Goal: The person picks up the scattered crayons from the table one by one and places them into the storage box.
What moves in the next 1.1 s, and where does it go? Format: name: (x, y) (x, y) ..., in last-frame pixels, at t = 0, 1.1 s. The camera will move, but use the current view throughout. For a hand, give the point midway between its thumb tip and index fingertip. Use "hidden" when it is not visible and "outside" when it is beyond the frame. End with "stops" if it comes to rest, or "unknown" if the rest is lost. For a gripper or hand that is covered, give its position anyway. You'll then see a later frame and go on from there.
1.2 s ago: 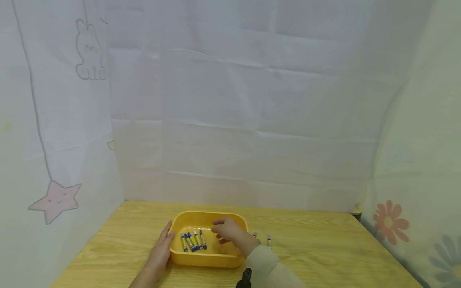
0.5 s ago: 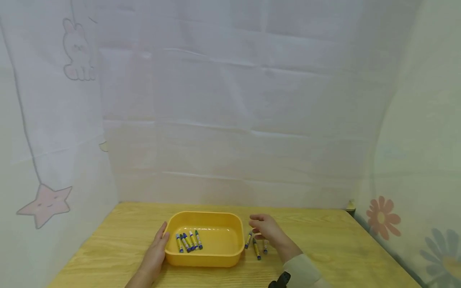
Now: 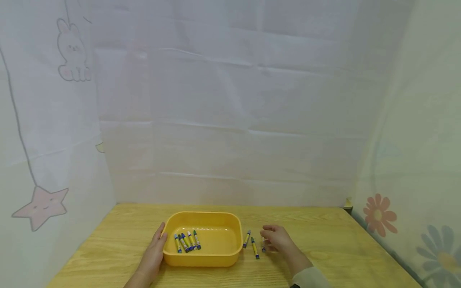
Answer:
right hand: (267, 232) (270, 243)

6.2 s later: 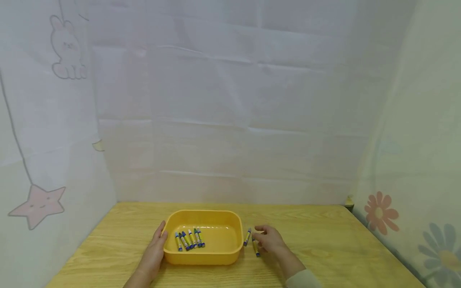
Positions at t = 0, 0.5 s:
right hand: (259, 233) (260, 243)

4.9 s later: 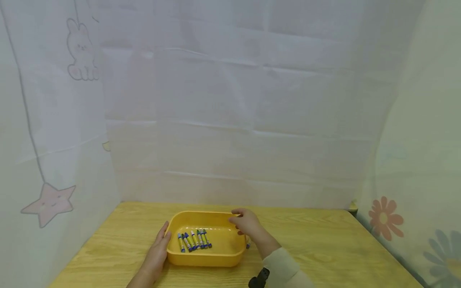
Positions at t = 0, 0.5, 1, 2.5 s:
yellow-wrapped crayon with a pale tip: (248, 244) (248, 244) (249, 241) (253, 218)
right hand: (234, 217) (255, 225) (257, 235) (258, 217)

